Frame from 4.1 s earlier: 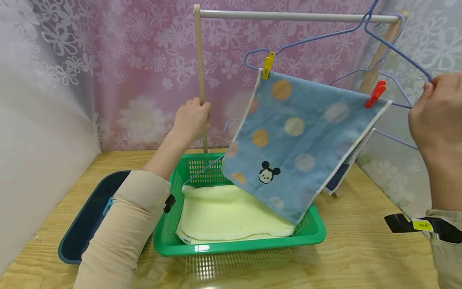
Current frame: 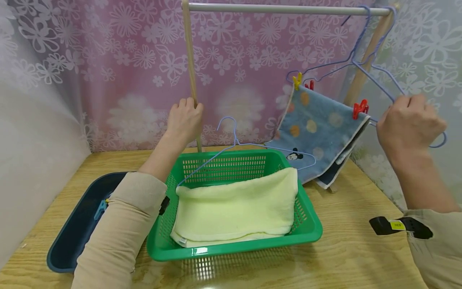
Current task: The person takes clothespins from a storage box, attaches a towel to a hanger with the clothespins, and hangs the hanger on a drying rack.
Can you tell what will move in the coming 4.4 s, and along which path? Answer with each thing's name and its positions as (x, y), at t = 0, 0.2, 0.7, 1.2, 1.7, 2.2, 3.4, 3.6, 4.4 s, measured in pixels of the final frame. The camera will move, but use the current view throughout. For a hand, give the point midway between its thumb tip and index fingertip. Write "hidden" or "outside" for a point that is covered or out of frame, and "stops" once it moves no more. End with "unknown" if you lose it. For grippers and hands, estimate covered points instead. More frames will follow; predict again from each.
left hand: (203, 114) (203, 114) (202, 115) (195, 138) (184, 190) (173, 203) stops
right hand: (408, 104) (402, 102) (374, 106) (318, 132) (300, 143) (296, 149) (297, 154) (298, 155) (294, 151)

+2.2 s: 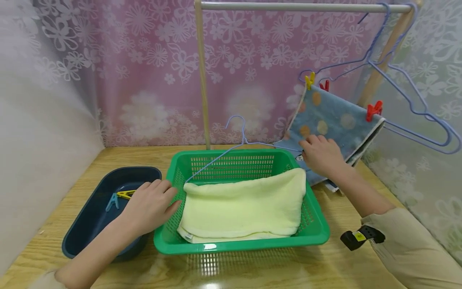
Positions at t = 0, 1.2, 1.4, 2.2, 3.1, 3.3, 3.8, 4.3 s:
lavender wire hanger: (245, 143) (245, 143) (245, 144) (244, 144) (244, 133) (250, 126) (261, 111) (276, 98)
pale yellow towel: (244, 208) (244, 208) (244, 208) (244, 210) (241, 202) (238, 196) (236, 183) (240, 172)
right hand: (306, 150) (307, 156) (308, 156) (303, 152) (309, 144) (313, 141) (323, 131) (334, 123)

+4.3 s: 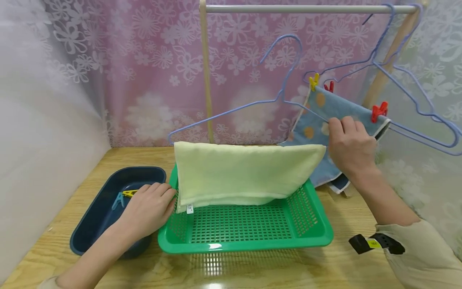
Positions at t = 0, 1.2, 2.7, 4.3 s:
lavender wire hanger: (280, 99) (291, 100) (289, 108) (285, 112)
pale yellow towel: (244, 173) (250, 171) (249, 179) (252, 180)
left hand: (180, 196) (138, 164) (142, 174) (148, 187)
right hand: (338, 124) (342, 130) (340, 135) (340, 139)

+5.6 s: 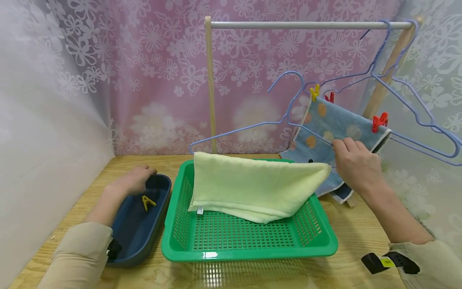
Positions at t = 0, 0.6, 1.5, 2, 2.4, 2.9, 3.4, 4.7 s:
light blue clothespin: hidden hidden (161, 155) (167, 158) (174, 162) (181, 161) (192, 161) hidden
left hand: (157, 179) (156, 164) (173, 151) (179, 157) (184, 162) (189, 160) (203, 161) (207, 159)

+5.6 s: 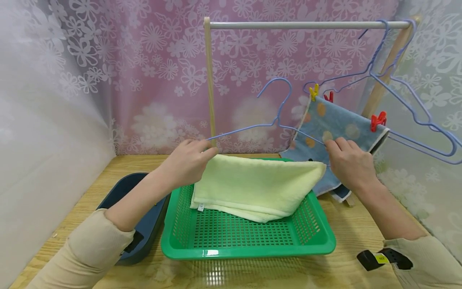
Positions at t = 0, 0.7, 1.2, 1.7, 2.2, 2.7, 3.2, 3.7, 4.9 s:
left hand: (217, 154) (218, 157) (221, 157) (218, 156) (218, 159) (215, 158) (212, 156) (212, 157) (185, 149)

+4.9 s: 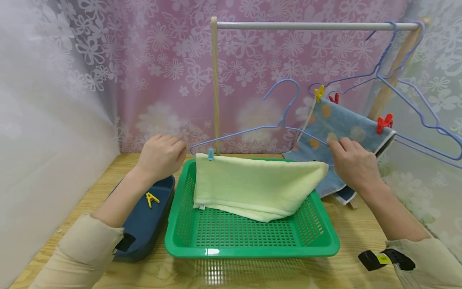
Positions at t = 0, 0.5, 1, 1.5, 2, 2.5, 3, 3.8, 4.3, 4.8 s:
yellow clothespin: (152, 199) (152, 199) (152, 199) (152, 199) (152, 199) (152, 199) (157, 200) (155, 186) (158, 173) (163, 163)
left hand: (189, 148) (162, 155) (158, 161) (155, 169) (161, 182) (163, 194) (165, 194) (160, 188) (162, 177) (170, 164)
right hand: (336, 146) (337, 149) (337, 152) (337, 154) (337, 155) (336, 155) (336, 156) (336, 154) stops

